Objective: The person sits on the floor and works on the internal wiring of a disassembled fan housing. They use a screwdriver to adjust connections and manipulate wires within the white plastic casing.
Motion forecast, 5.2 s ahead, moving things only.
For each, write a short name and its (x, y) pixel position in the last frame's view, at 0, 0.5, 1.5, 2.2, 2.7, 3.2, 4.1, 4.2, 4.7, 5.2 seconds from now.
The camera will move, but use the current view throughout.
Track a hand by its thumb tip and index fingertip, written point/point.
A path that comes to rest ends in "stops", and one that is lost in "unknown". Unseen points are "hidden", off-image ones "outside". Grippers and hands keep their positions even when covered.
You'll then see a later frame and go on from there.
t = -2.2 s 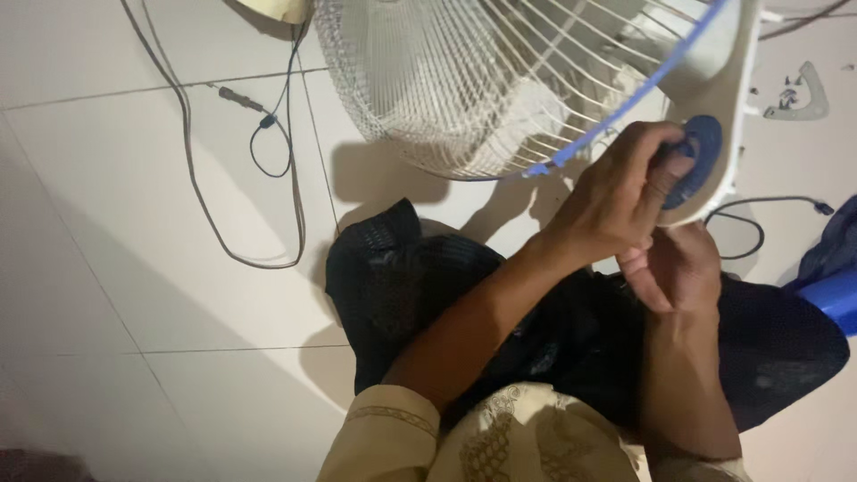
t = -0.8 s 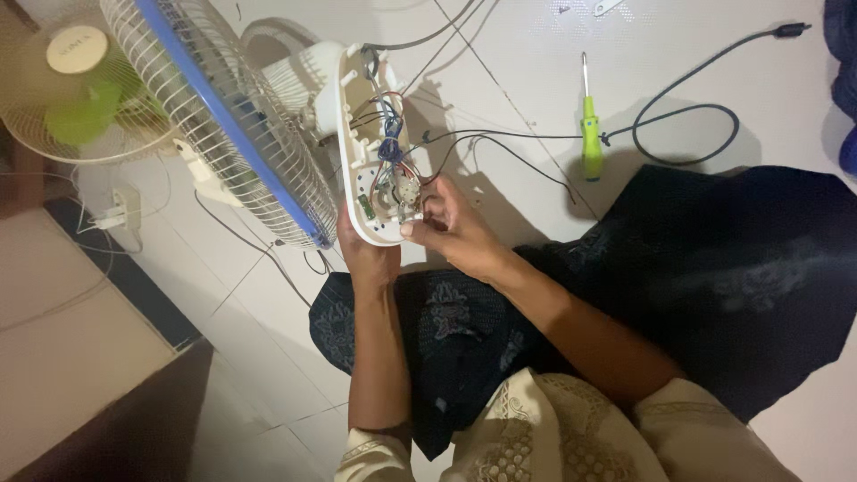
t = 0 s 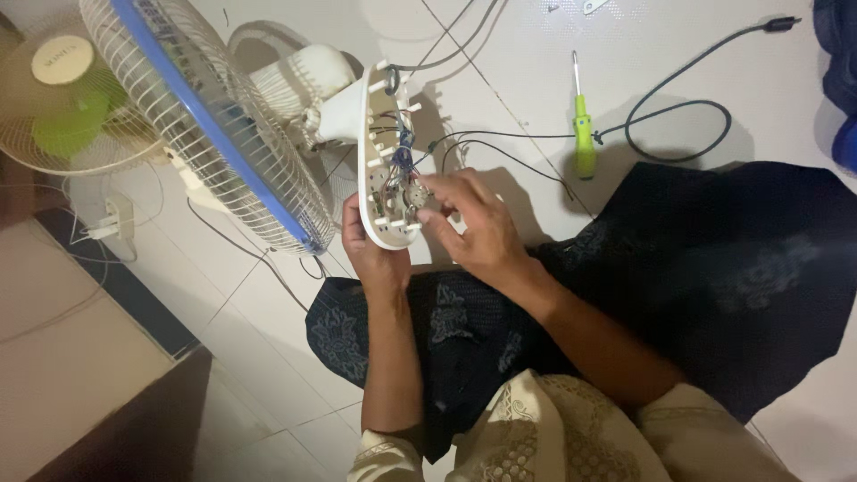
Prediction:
small round wired rotary switch: (418, 194) (446, 172) (450, 160) (403, 196) (410, 197) (413, 197) (409, 203) (407, 204) (406, 197) (420, 194)
left hand: (384, 210)/(374, 195) (377, 210)/(366, 191) (370, 208)/(360, 189) (376, 206)/(365, 185) (391, 218)/(376, 189) (381, 221)/(363, 187) (378, 224)/(364, 200) (361, 230)/(357, 202) (351, 238)/(351, 208) (372, 231)/(364, 203)
right hand: (427, 214)/(432, 180) (454, 178)/(448, 175) (468, 153)/(462, 156) (407, 244)/(411, 205) (399, 244)/(404, 210) (397, 248)/(405, 206) (394, 253)/(404, 208) (393, 254)/(404, 210) (390, 255)/(418, 209) (395, 247)/(421, 202)

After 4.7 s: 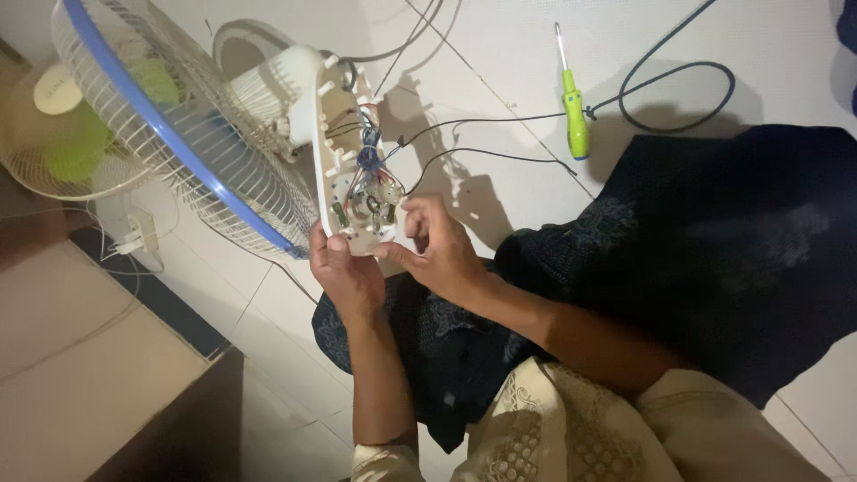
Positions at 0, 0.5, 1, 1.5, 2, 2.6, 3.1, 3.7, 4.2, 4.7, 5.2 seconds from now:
small round wired rotary switch: (390, 191) (404, 187) (412, 182) (409, 179) (415, 178) (393, 205) (392, 205) (389, 207) (343, 212) (339, 213) (357, 210)
left hand: (336, 237)/(338, 208) (357, 228)/(352, 202) (364, 231)/(341, 172) (386, 206)/(378, 183) (393, 211)/(378, 187) (365, 221)/(349, 193) (363, 228)/(350, 199) (355, 233)/(348, 205) (306, 237)/(314, 204) (305, 237)/(304, 204) (332, 233)/(330, 209)
right hand: (379, 251)/(404, 202) (383, 243)/(407, 194) (399, 230)/(419, 185) (399, 232)/(420, 185) (389, 243)/(410, 197) (375, 263)/(404, 202) (375, 263)/(401, 206) (371, 266)/(396, 211) (353, 268)/(355, 214) (352, 266)/(351, 214) (355, 268)/(365, 203)

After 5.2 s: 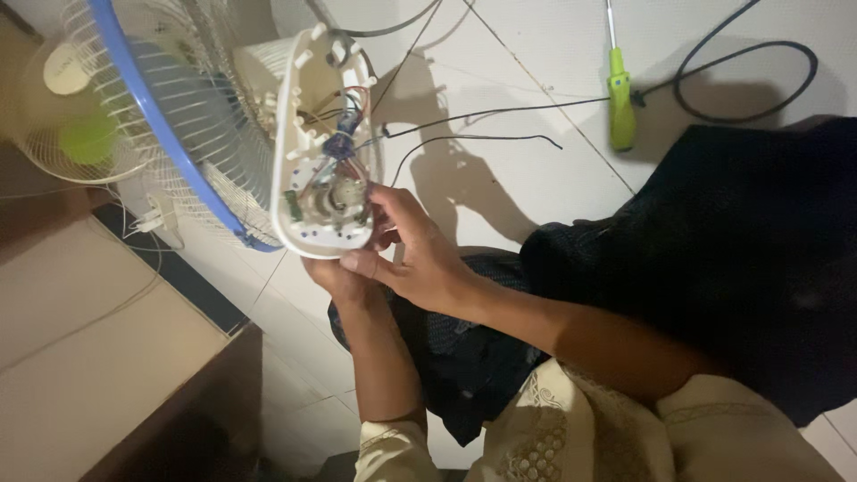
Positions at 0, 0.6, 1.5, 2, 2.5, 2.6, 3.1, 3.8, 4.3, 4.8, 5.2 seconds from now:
white fan with blue-rimmed guard and open base: (241, 120) (219, 124) (218, 129) (221, 126) (225, 128) (223, 127) (214, 132) (300, 96) (351, 76) (340, 98) (317, 123)
small round wired rotary switch: (348, 195) (381, 186) (375, 191) (383, 186) (374, 198) (375, 196) (381, 191) hidden hidden hidden (432, 149)
left hand: (326, 218)/(326, 190) (355, 209)/(337, 191) (354, 218)/(345, 193) (364, 212)/(346, 187) (351, 230)/(338, 197) (351, 236)/(340, 196) (349, 253)/(341, 186) (427, 150)/(405, 109) (474, 111)/(458, 86) (443, 135)/(436, 107) (413, 182)/(404, 137)
right hand: (347, 260)/(357, 188) (356, 255)/(373, 205) (355, 257)/(375, 202) (361, 257)/(390, 189) (352, 265)/(379, 198) (352, 264)/(381, 201) (350, 263)/(383, 196) (449, 181)/(461, 125) (531, 179)/(543, 167) (491, 206)/(496, 190) (436, 169)/(433, 133)

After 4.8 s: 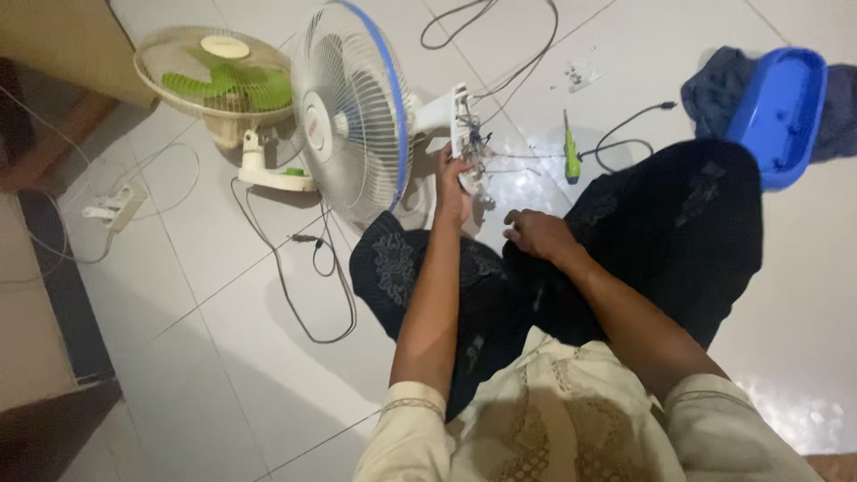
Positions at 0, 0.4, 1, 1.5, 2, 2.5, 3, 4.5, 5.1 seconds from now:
white fan with blue-rimmed guard and open base: (378, 118) (365, 134) (328, 160) (311, 148) (298, 142) (296, 135) stops
small round wired rotary switch: hidden (473, 173) (469, 190) (465, 195) (490, 154) (470, 185) (473, 180) (468, 188) (475, 182)
left hand: (465, 165)/(458, 141) (444, 200)/(438, 161) (417, 231)/(412, 184) (425, 238)/(410, 181) stops
right hand: (503, 231)/(506, 218) (474, 190)/(477, 159) (474, 198)/(476, 200) (472, 203)/(477, 182) (496, 158)/(491, 168) (469, 207)/(482, 184) (469, 206)/(473, 190) (464, 224)/(462, 204) (467, 222)/(469, 188)

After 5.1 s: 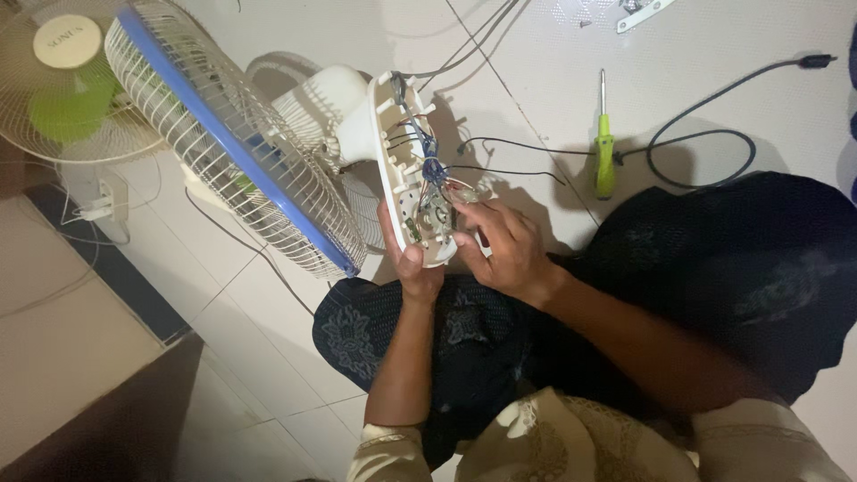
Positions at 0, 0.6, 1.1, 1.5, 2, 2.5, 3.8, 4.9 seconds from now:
small round wired rotary switch: (466, 195) (465, 194) (458, 203) (458, 204) (458, 204) (454, 205) (443, 208) (448, 209)
left hand: (415, 249)/(398, 186) (415, 250)/(399, 187) (416, 249)/(399, 187) (418, 249)/(399, 187) (418, 250)/(400, 186) (417, 249)/(399, 188) (433, 241)/(383, 204) (432, 244)/(388, 204)
right hand: (458, 236)/(460, 202) (464, 223)/(478, 202) (460, 228)/(459, 206) (459, 233)/(450, 213) (459, 238)/(450, 217) (463, 244)/(448, 230) (501, 221)/(487, 205) (458, 221)/(457, 211)

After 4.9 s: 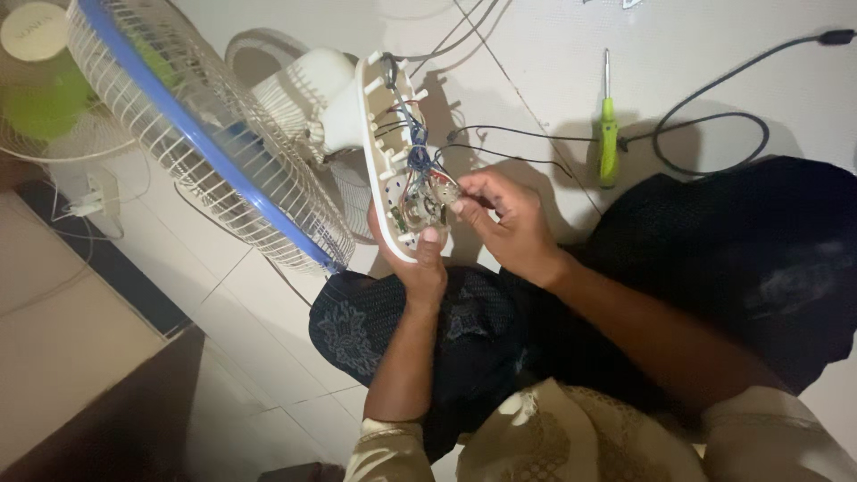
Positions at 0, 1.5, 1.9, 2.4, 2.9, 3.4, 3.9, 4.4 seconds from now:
left hand: (430, 228)/(385, 188) (435, 226)/(390, 185) (438, 226)/(393, 185) (435, 226)/(388, 184) (425, 225)/(388, 185) (451, 218)/(395, 187) (447, 217)/(385, 186) (443, 219)/(378, 195)
right hand: (458, 204)/(456, 193) (474, 200)/(463, 195) (466, 200)/(459, 193) (460, 218)/(447, 207) (460, 217)/(452, 218) (459, 215)/(445, 205) (462, 218)/(455, 219) (459, 217)/(454, 211)

